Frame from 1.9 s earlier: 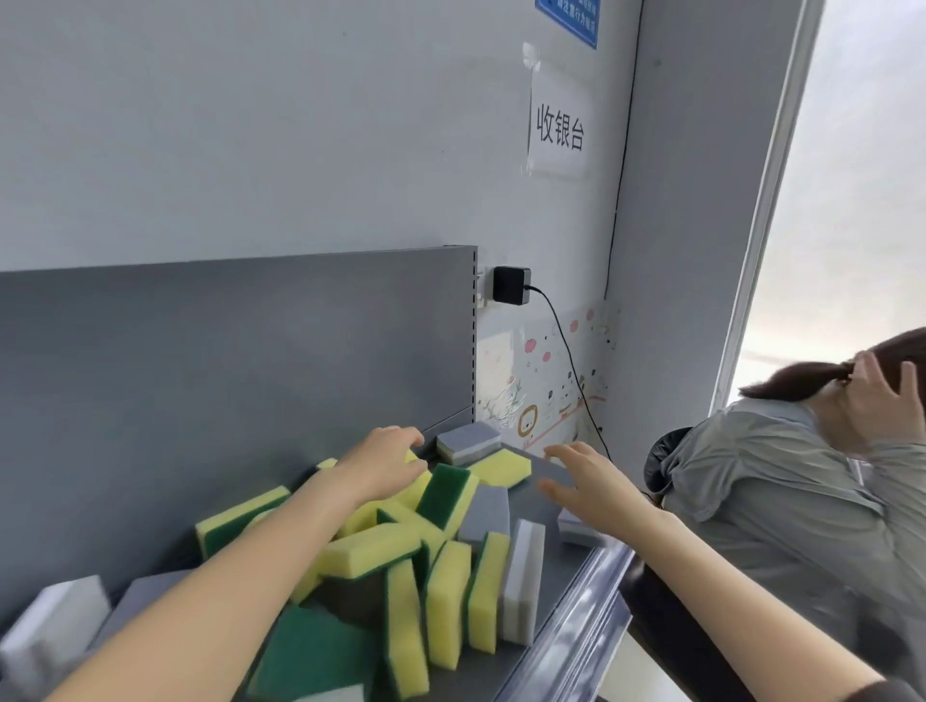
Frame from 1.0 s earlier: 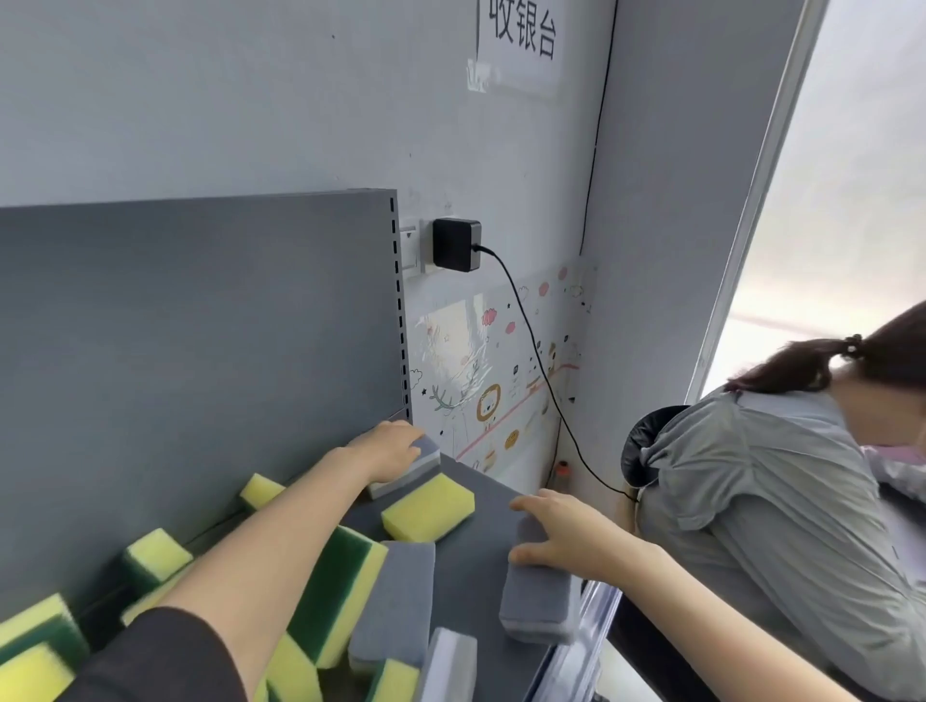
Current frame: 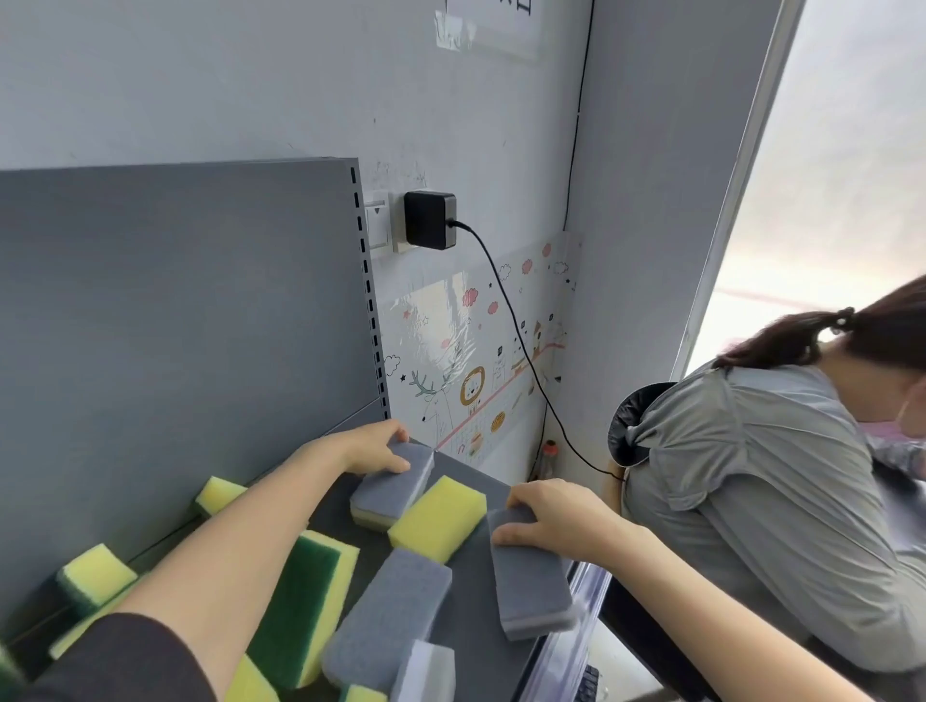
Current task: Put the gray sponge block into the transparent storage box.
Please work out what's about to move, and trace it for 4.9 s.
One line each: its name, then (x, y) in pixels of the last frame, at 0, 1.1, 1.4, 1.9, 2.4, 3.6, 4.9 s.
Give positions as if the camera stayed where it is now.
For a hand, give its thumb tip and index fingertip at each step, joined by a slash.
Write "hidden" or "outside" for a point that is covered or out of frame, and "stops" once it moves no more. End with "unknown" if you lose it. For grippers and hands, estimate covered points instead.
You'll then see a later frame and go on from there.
gray sponge block: (392, 486) (209, 494) outside hidden hidden hidden hidden
gray sponge block: (530, 575) (405, 537) (270, 662) outside hidden hidden hidden
left hand: (407, 464)/(407, 443) (225, 452)/(235, 424) outside unknown
right hand: (487, 531)/(509, 510) (369, 496)/(353, 473) (185, 631)/(157, 602) unknown

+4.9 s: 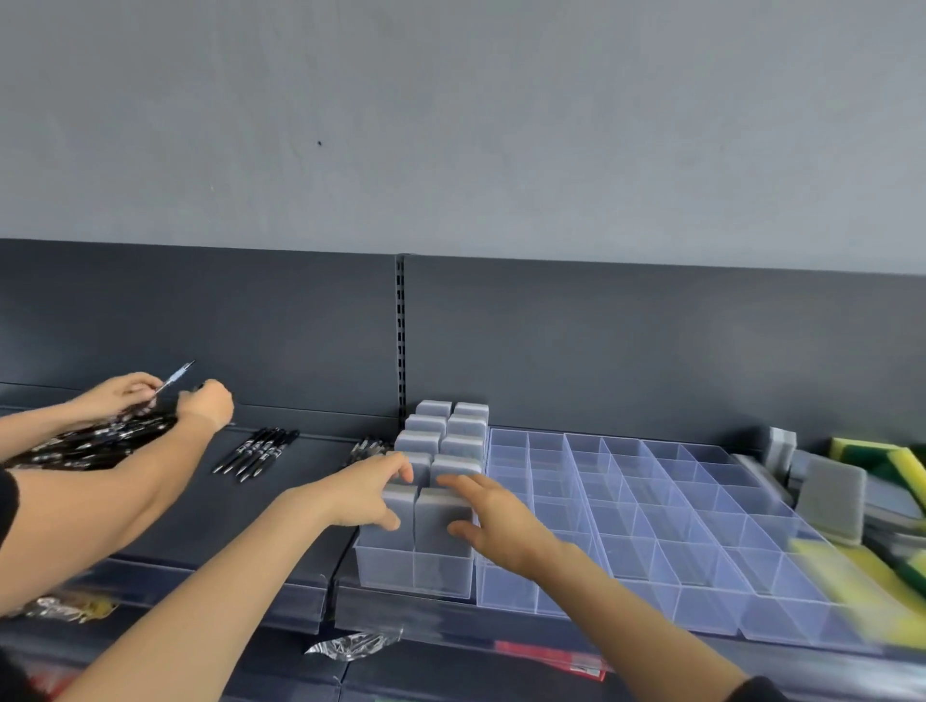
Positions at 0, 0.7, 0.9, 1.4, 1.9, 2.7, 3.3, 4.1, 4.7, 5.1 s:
gray sponge block: (832, 499) (832, 499) (832, 499) (832, 499) (832, 499) (830, 503) (853, 476) (738, 457) (641, 430) (523, 404)
gray sponge block: outside outside outside outside outside outside outside (836, 467) (737, 441) (616, 408)
left hand: (399, 520)/(412, 482) (569, 488)/(563, 457) (617, 500)/(606, 465) (723, 509)/(708, 473) (806, 482)/(798, 460) (858, 509)/(838, 449) (862, 463)/(856, 450) (719, 446)/(715, 421) (621, 420)/(616, 381) (514, 390)/(514, 369)
right hand: (452, 518)/(436, 471) (658, 519)/(659, 474) (741, 536)/(740, 489) (912, 565)/(911, 512) outside outside outside (853, 459)/(844, 426) (752, 434)/(749, 401) (630, 402)/(625, 378)

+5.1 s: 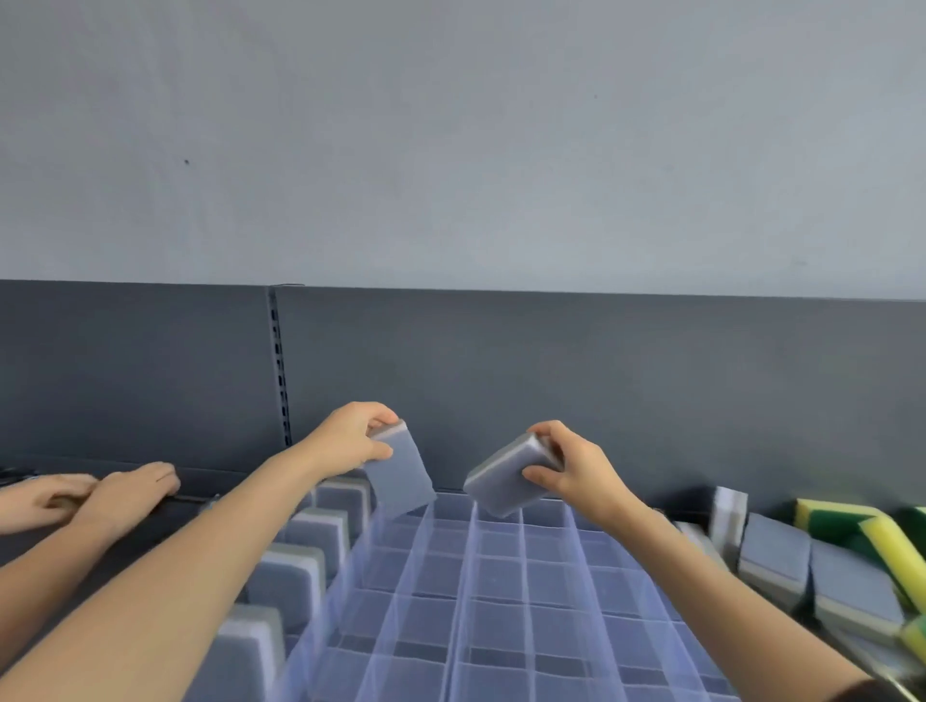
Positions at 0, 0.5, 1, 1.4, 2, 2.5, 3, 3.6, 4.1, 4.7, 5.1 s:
gray sponge block: (398, 470) (400, 468) (406, 494) (407, 486) (407, 486) (407, 486) hidden hidden hidden hidden hidden
gray sponge block: (511, 475) (452, 474) (447, 494) (452, 493) (452, 493) (452, 493) hidden hidden hidden hidden hidden
left hand: (388, 451)/(396, 423) (394, 446)/(415, 431) (407, 477)/(428, 467) (410, 480)/(430, 454) (520, 482)/(532, 455) (758, 555)/(757, 519) outside outside outside outside outside
right hand: (528, 466)/(526, 434) (466, 458)/(456, 434) (456, 493)/(448, 471) (461, 490)/(459, 454) (588, 511)/(600, 465) outside outside outside outside outside outside

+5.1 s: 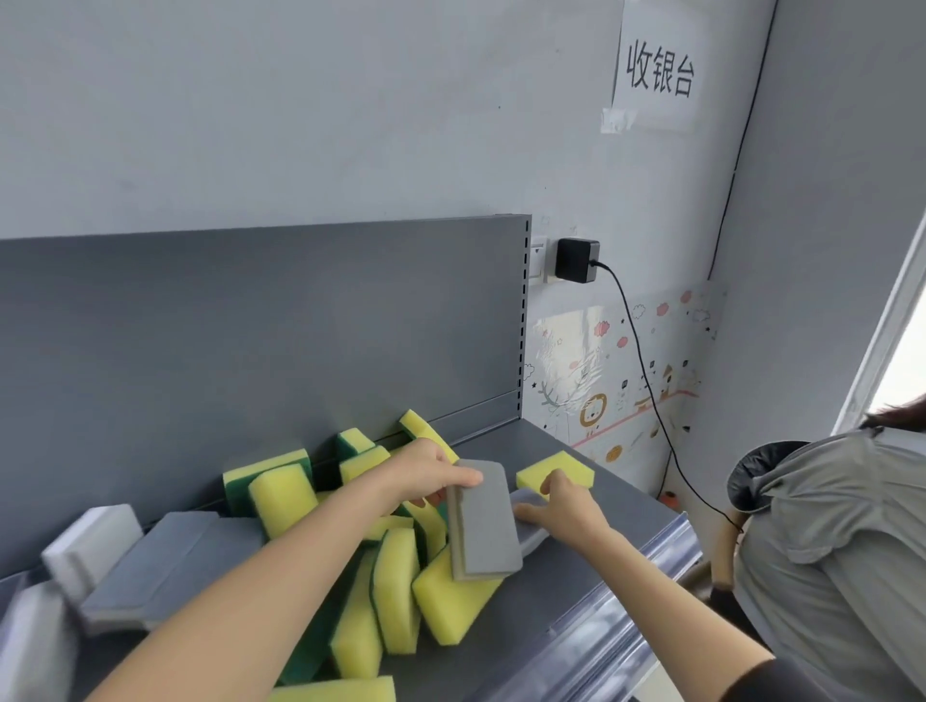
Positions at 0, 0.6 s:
right hand: (515, 505)/(546, 491) (509, 518)/(551, 521)

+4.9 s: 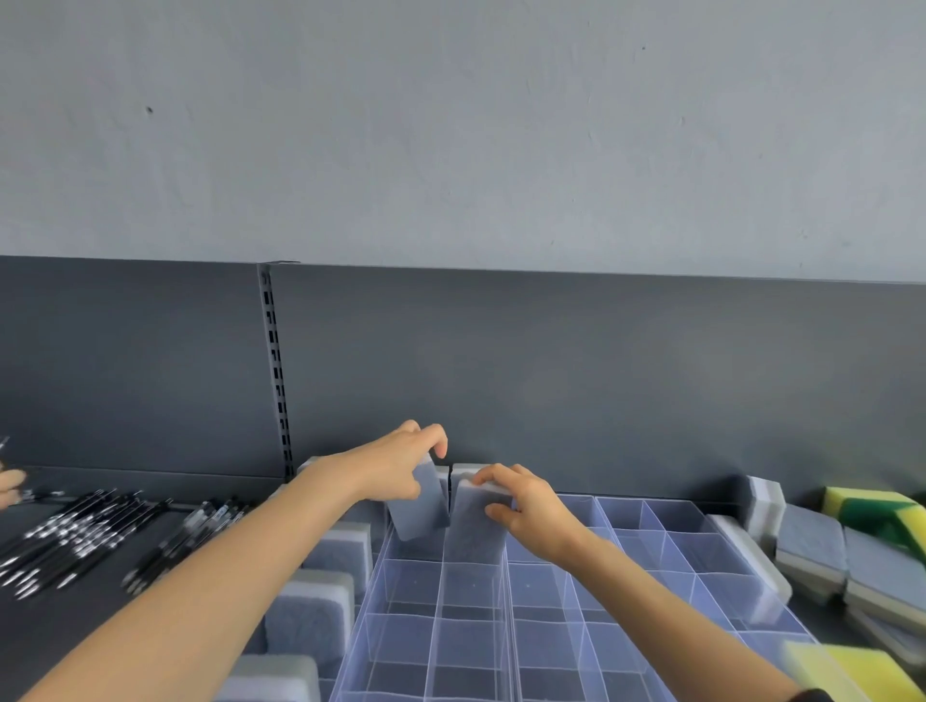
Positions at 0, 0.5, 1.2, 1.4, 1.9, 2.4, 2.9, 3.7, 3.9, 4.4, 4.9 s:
gray sponge block: (418, 502) (415, 508) (418, 523) (418, 530) (421, 518) stops
gray sponge block: (762, 511) (762, 511) (762, 511) (762, 511) (762, 511) (762, 511) (762, 511) (770, 499) (761, 500) (754, 492) (779, 467)
gray sponge block: (886, 576) (886, 576) (886, 576) (886, 576) (886, 576) (886, 576) (886, 576) (868, 575) (865, 578) (874, 576) (922, 567)
left hand: (406, 479)/(439, 458) (411, 479)/(428, 470) (424, 499)/(441, 492) (424, 517)/(446, 505) (458, 507)/(477, 472) (687, 545)/(687, 518) (794, 569)/(787, 542) (807, 506)/(765, 497) (796, 504)/(753, 498) (770, 494)/(744, 486) (790, 468)/(777, 448)
right hand: (490, 499)/(468, 478) (488, 498)/(465, 479) (487, 502)/(465, 482) (485, 510)/(463, 490) (539, 514)/(525, 472) (830, 590)/(807, 531) outside (864, 552)/(882, 540) (855, 557)/(873, 533) (848, 558)/(871, 511) (918, 525)/(925, 502)

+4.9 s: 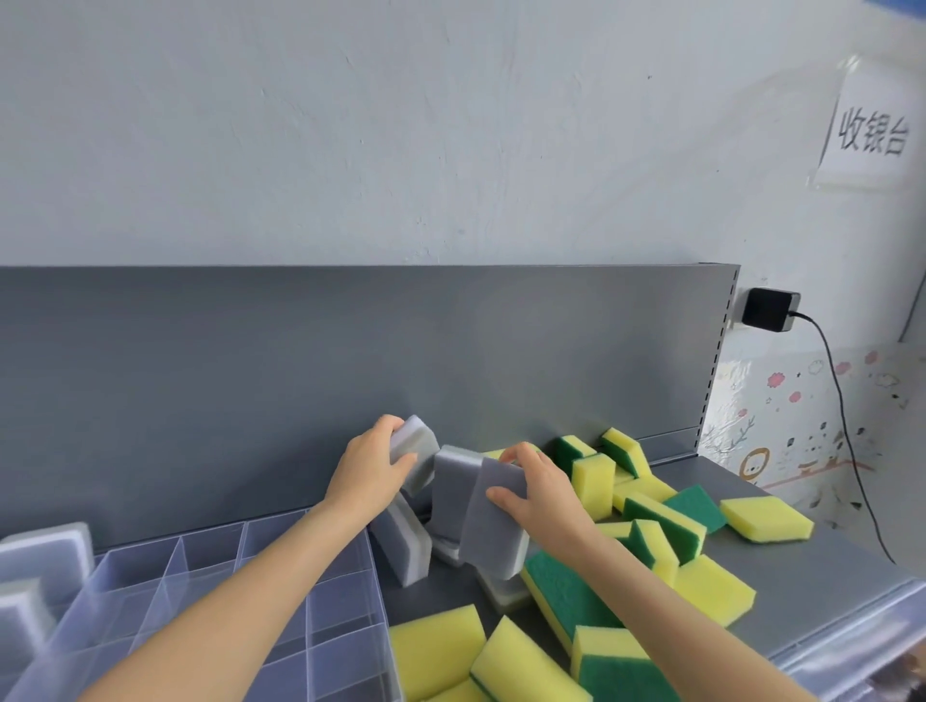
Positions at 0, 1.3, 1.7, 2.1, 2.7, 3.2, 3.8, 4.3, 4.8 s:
gray sponge block: (412, 449) outside outside outside outside outside outside outside outside
gray sponge block: (495, 518) (235, 642) (23, 687) outside outside outside outside outside outside
left hand: (408, 449)/(403, 431) outside outside outside outside outside outside outside (137, 631)/(170, 577)
right hand: (489, 482)/(498, 459) (231, 586)/(244, 546) (27, 621)/(60, 568) outside/(27, 585) outside outside outside outside (287, 631)/(313, 557)

